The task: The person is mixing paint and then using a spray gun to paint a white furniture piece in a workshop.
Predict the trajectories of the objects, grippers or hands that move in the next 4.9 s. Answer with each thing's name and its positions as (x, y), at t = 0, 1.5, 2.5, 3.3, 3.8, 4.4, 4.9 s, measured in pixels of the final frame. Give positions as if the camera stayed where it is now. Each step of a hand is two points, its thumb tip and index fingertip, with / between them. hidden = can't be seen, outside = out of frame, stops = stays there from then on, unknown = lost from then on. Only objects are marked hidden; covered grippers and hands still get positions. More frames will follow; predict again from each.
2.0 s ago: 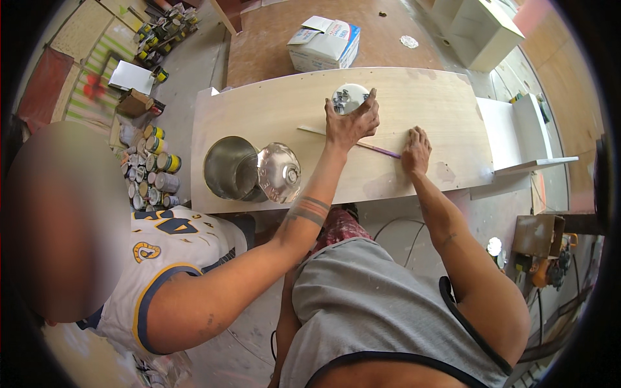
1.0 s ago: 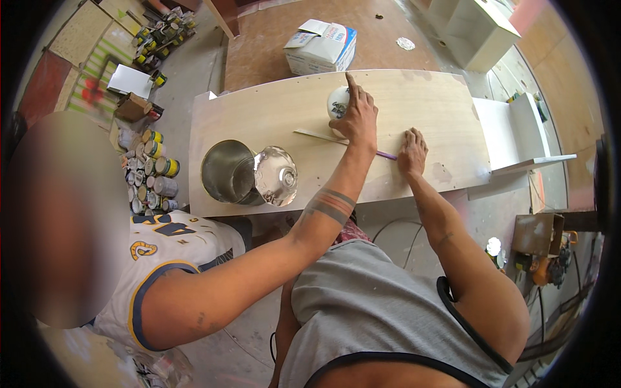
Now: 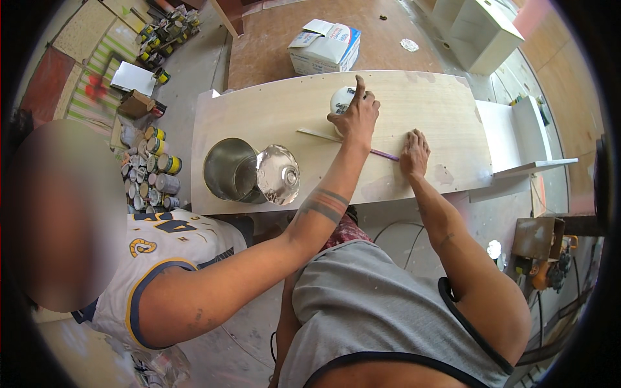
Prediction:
left hand: (331, 125)/(371, 97) (369, 50)/(355, 37) (333, 74)/(343, 64) (376, 89)/(369, 70) (295, 245)/(299, 245) (229, 198)/(229, 197) (244, 193)/(235, 192)

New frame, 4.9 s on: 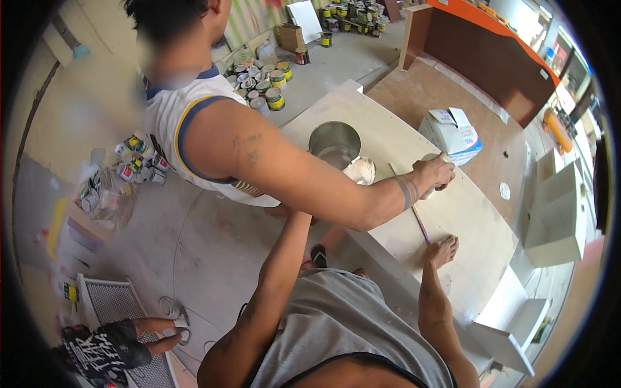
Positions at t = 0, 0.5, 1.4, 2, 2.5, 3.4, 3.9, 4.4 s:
empty metal can with attached lid: (335, 146) (324, 177) (233, 247) (173, 269) (163, 246) (182, 186) (197, 183) (196, 180)
left hand: (324, 159)/(316, 154) (309, 201)/(301, 182) (217, 261)/(211, 257) (161, 276)/(156, 279) (144, 253)/(141, 250) (157, 251)/(162, 255) (155, 235)/(160, 247) (149, 232)/(151, 246)
right hand: (446, 238)/(452, 236) (446, 235)/(452, 233) (259, 236)/(262, 236) (165, 251)/(176, 250) (154, 239)/(164, 236) (169, 187)/(174, 186) (190, 183)/(193, 182) (187, 176)/(194, 178)

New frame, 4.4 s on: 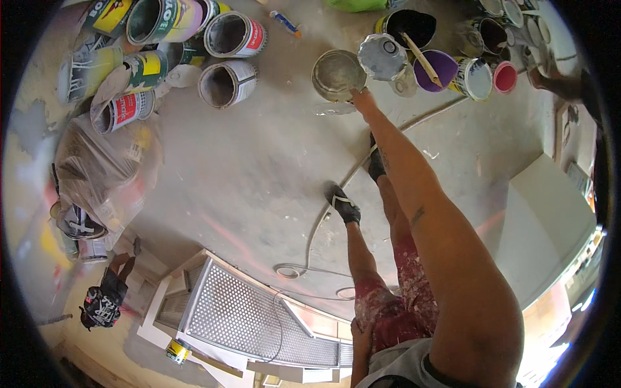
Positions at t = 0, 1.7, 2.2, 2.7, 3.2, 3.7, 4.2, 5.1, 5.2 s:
round metal spray cup lid: hidden hidden hidden hidden hidden hidden (450, 334) (440, 314) (441, 314)
left hand: (371, 318)/(357, 315) outside outside outside (453, 328)/(451, 320) (465, 320)/(462, 314) (467, 323)/(465, 320) (437, 305)/(437, 302) (441, 303)/(441, 300)
right hand: (347, 86)/(357, 86) (347, 324)/(346, 319) (337, 326)/(335, 322) (382, 331)/(381, 326) (424, 327)/(424, 324) (440, 329)/(439, 325) (438, 332)/(434, 330) (428, 312)/(429, 312) (429, 311)/(430, 310)

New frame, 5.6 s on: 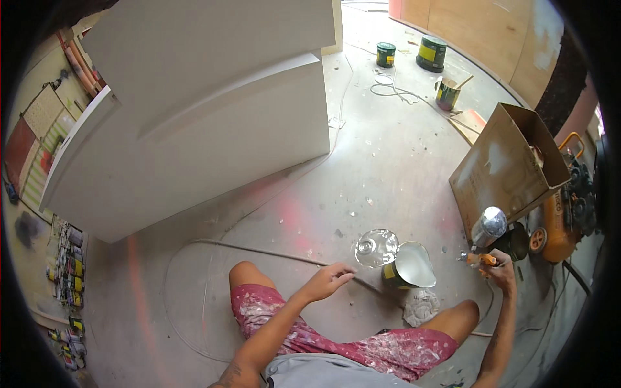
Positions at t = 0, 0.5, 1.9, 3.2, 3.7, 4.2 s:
orange spray gun with metal cup: (481, 252) (348, 308) (418, 288) (420, 272) (373, 281) (344, 283)
round metal spray cup lid: (494, 219) (340, 275) (343, 293) (321, 309) stops
green and yellow spouted can of white paint: (409, 267) (409, 267) (409, 267) (389, 250) (319, 198) (298, 194)
left hand: (351, 278)/(354, 271) (351, 303)/(361, 265) (354, 273)/(353, 289) (372, 244)/(371, 247) (291, 191)/(289, 195) (261, 178)/(260, 190)
right hand: (479, 270)/(482, 263) (349, 325)/(350, 312) (415, 313)/(421, 295) (412, 301)/(418, 285) (380, 304)/(378, 293) (351, 300)/(350, 286)

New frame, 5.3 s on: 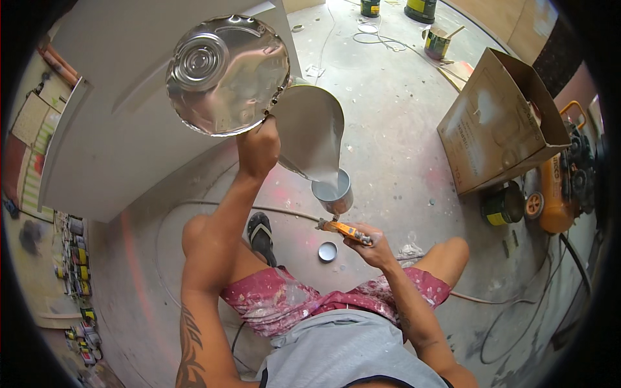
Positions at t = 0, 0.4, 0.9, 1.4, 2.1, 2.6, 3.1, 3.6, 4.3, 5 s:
orange spray gun with metal cup: (339, 221) (338, 222) (337, 223) (336, 224) (346, 229) (364, 234) (402, 231) (405, 230) (383, 220) (373, 210)
round metal spray cup lid: (327, 252) (327, 252) (327, 252) (327, 252) (327, 252) (327, 252) (327, 252) (327, 252) (322, 254) (376, 165)
green and yellow spouted can of white paint: (308, 131) (311, 132) (309, 130) (306, 128) (307, 132) (354, 155) (417, 172) (429, 172) stops
left hand: (269, 126)/(270, 124) (271, 127)/(272, 121) (271, 130)/(270, 120) (270, 128)/(272, 120) (267, 124)/(264, 131) (320, 146)/(319, 141) (398, 163)/(394, 154) (387, 191)/(384, 183) (321, 261)/(336, 248) (389, 182)/(365, 144)
right hand: (345, 242)/(344, 228) (346, 243)/(344, 227) (344, 242)/(343, 227) (344, 243)/(343, 228) (353, 248)/(353, 234) (368, 253)/(371, 239) (400, 251)/(408, 234) (397, 244)/(406, 231) (380, 239)/(387, 225) (374, 232)/(378, 217)

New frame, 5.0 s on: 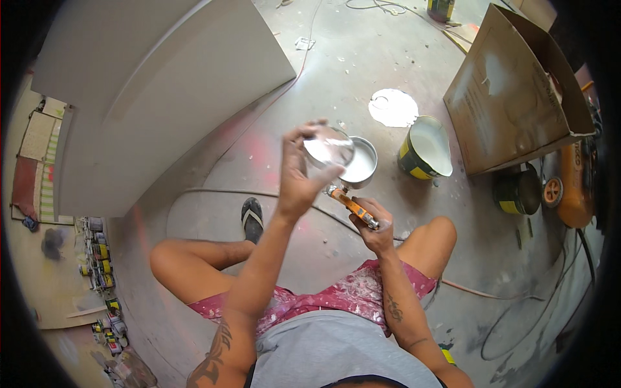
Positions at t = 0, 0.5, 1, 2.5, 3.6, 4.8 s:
orange spray gun with metal cup: (348, 196) (352, 202) (342, 202) (259, 225) (129, 188) (75, 244)
round metal spray cup lid: (328, 149) (344, 156) (334, 161) (250, 192) (114, 132) hidden
long air hose: (252, 192) (252, 192) (252, 192) (252, 192) (252, 192) (224, 198)
left hand: (342, 168)/(312, 128) (368, 173)/(333, 155) (352, 181)/(326, 156) (239, 212)/(257, 225) (168, 229)/(187, 212) (235, 191)/(235, 190)
right hand: (350, 219)/(354, 203) (346, 218)/(350, 201) (340, 220)/(343, 204) (259, 246)/(255, 231) (131, 216)/(135, 206) (97, 267)/(103, 243)

